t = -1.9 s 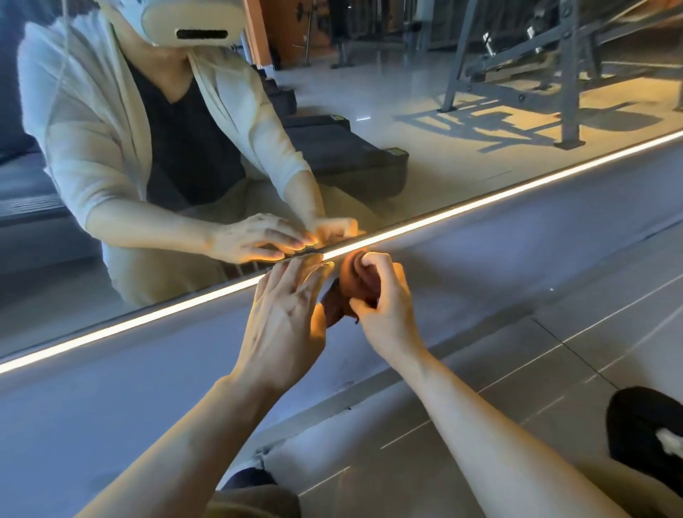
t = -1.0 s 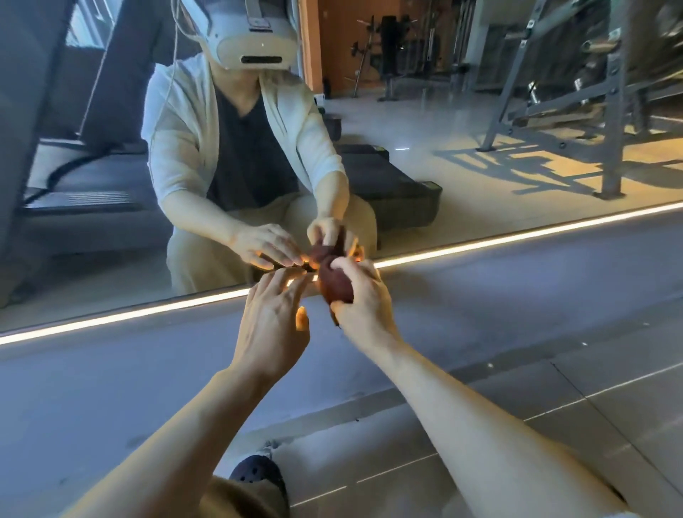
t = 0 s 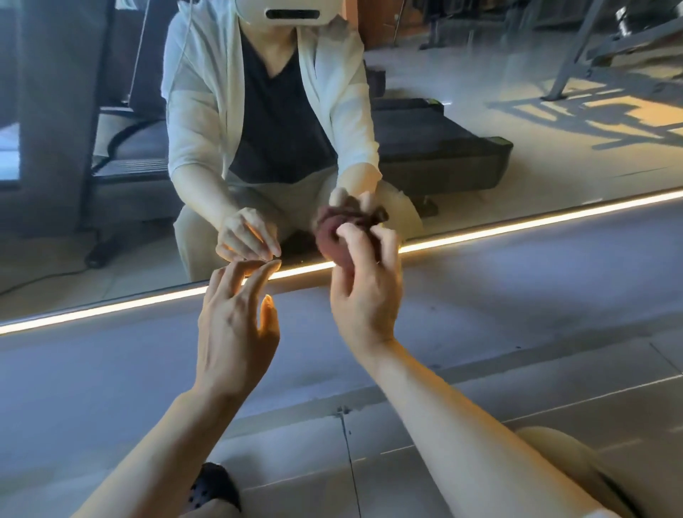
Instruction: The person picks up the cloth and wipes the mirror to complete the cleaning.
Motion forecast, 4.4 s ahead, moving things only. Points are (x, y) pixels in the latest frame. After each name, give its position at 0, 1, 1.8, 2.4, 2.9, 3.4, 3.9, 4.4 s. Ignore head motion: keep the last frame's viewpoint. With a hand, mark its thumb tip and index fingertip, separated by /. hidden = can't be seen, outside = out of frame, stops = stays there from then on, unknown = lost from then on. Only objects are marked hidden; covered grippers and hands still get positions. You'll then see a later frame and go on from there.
dark red cloth: (341, 241) (500, 235) (380, 269) (246, 257) (168, 278) (172, 285) (232, 295) (156, 297)
left hand: (260, 306)/(271, 263) (311, 292)/(331, 271) (220, 298)/(240, 267) (114, 349)/(141, 305) (34, 379)/(44, 325) (56, 370)/(69, 322) (57, 370)/(72, 323) outside
right hand: (348, 255)/(342, 222) (490, 248)/(502, 228) (368, 274)/(391, 252) (238, 285)/(240, 244) (154, 309)/(146, 272) (172, 303)/(168, 279) (223, 318)/(232, 286) (138, 316)/(164, 290)

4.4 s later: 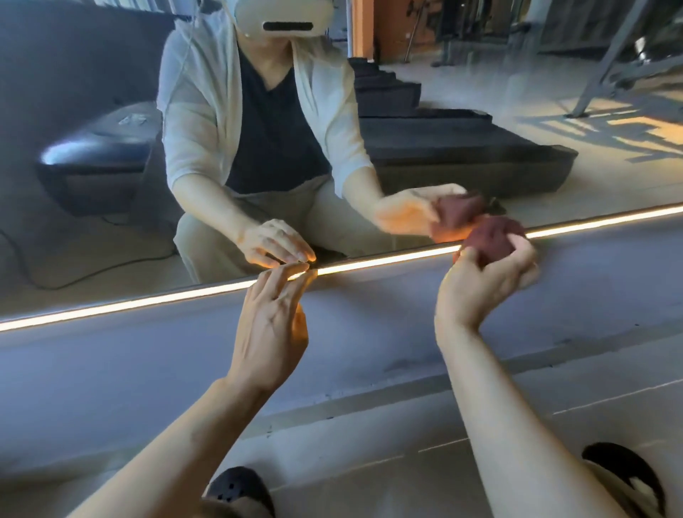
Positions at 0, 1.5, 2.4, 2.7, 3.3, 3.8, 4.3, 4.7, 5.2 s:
dark red cloth: (493, 239) (373, 263) (208, 306) (264, 276) (124, 312) (167, 313) (250, 278) (252, 276) (119, 284)
left hand: (286, 313)/(308, 272) (231, 334)/(252, 290) (126, 361)/(133, 303) (77, 377)/(91, 320) (55, 352)/(86, 314) (58, 350)/(81, 309) (71, 360)/(90, 313) (72, 347)/(78, 301) outside/(5, 322)
right hand: (468, 256)/(497, 235) (358, 280)/(364, 257) (216, 324)/(204, 295) (251, 297)/(262, 266) (123, 334)/(112, 302) (167, 330)/(156, 303) (240, 302)/(256, 269) (244, 299)/(258, 263) (109, 307)/(118, 278)

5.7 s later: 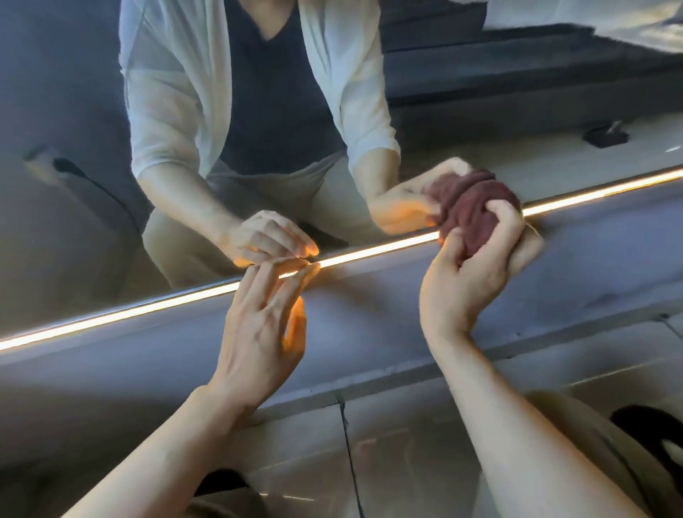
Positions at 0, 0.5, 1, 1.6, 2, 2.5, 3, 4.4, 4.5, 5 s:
dark red cloth: (478, 217) (405, 262) (315, 298) (452, 220) (243, 272) (227, 268) (249, 297) (139, 269) (103, 282) outside
left hand: (289, 306)/(304, 263) (289, 324)/(307, 273) (274, 316)/(292, 285) (265, 326)/(276, 271) (178, 348)/(186, 302) (131, 369)/(132, 318) (105, 386)/(105, 330) outside outside outside
right hand: (455, 240)/(476, 208) (395, 286)/(404, 254) (315, 307)/(308, 282) (439, 245)/(471, 208) (252, 279)/(242, 260) (236, 294)/(229, 262) (249, 316)/(248, 292) (142, 294)/(133, 259) (106, 307)/(97, 277) outside

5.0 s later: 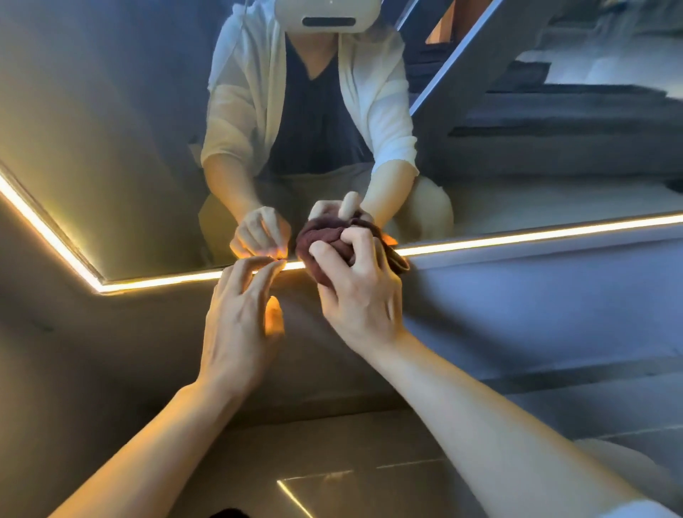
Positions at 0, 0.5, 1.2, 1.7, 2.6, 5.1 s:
dark red cloth: (333, 251) (427, 242) (345, 281) (306, 258) (348, 211) (299, 289)
left hand: (271, 317)/(277, 267) (300, 322)/(301, 264) (283, 336)/(276, 267) (257, 343)/(246, 270) (257, 313)/(238, 241) (311, 293)/(290, 281)
right hand: (327, 266)/(318, 248) (426, 252)/(433, 236) (343, 297)/(344, 269) (301, 286)/(294, 255) (338, 223)/(343, 196) (363, 245)/(333, 267)

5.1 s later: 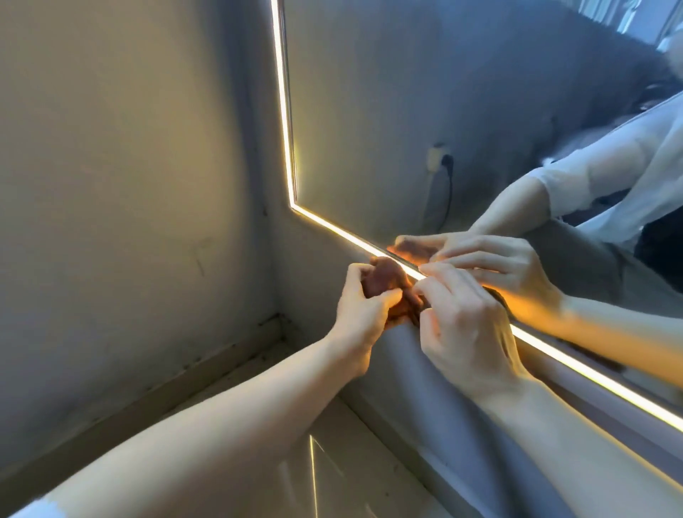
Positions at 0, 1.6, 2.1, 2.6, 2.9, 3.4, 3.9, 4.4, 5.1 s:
dark red cloth: (388, 286) (331, 260) (309, 253) (331, 255) (306, 240) (278, 192) (273, 207) (284, 210) (269, 154)
left hand: (395, 296)/(386, 275) (325, 265)/(328, 252) (303, 251)/(300, 240) (310, 240)/(309, 236) (271, 226)/(298, 224) (260, 217)/(286, 210) (244, 225)/(276, 217) (240, 203)/(266, 196) (241, 195)/(267, 194)
right hand: (440, 276)/(419, 285) (382, 308)/(383, 290) unknown

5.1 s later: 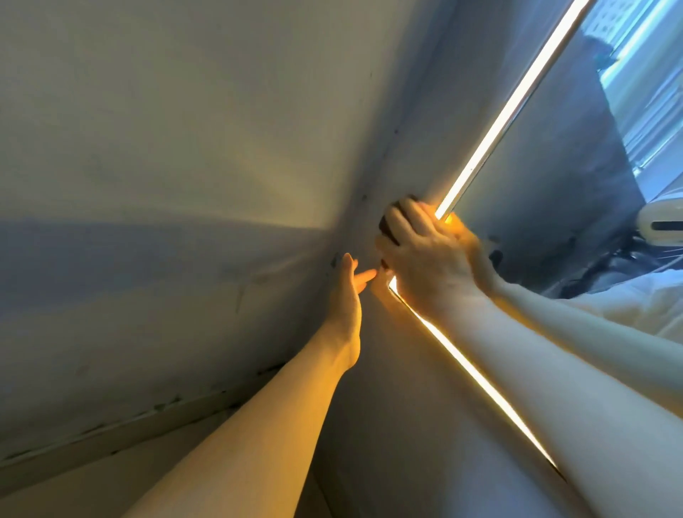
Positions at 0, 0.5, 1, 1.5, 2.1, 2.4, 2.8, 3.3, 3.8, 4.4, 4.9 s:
dark red cloth: (401, 224) (395, 275) (436, 187) (486, 100) (427, 211) (514, 84) (533, 59) (483, 62) (484, 74) outside outside
left hand: (346, 255)/(363, 256) (366, 242)/(394, 240) (415, 179)/(441, 198) (399, 169)/(399, 189) (430, 88)/(442, 125) (463, 59)/(461, 108) (466, 69)/(462, 113) (471, 37)/(473, 83) (486, 10)/(492, 64) outside outside
right hand: (396, 244)/(393, 239) (405, 300)/(395, 284) (443, 231)/(437, 201) (476, 134)/(467, 125) (427, 228)/(411, 228) (504, 155)/(501, 132) (522, 134)/(508, 129) (486, 107)/(473, 84) (478, 103)/(470, 93) outside outside

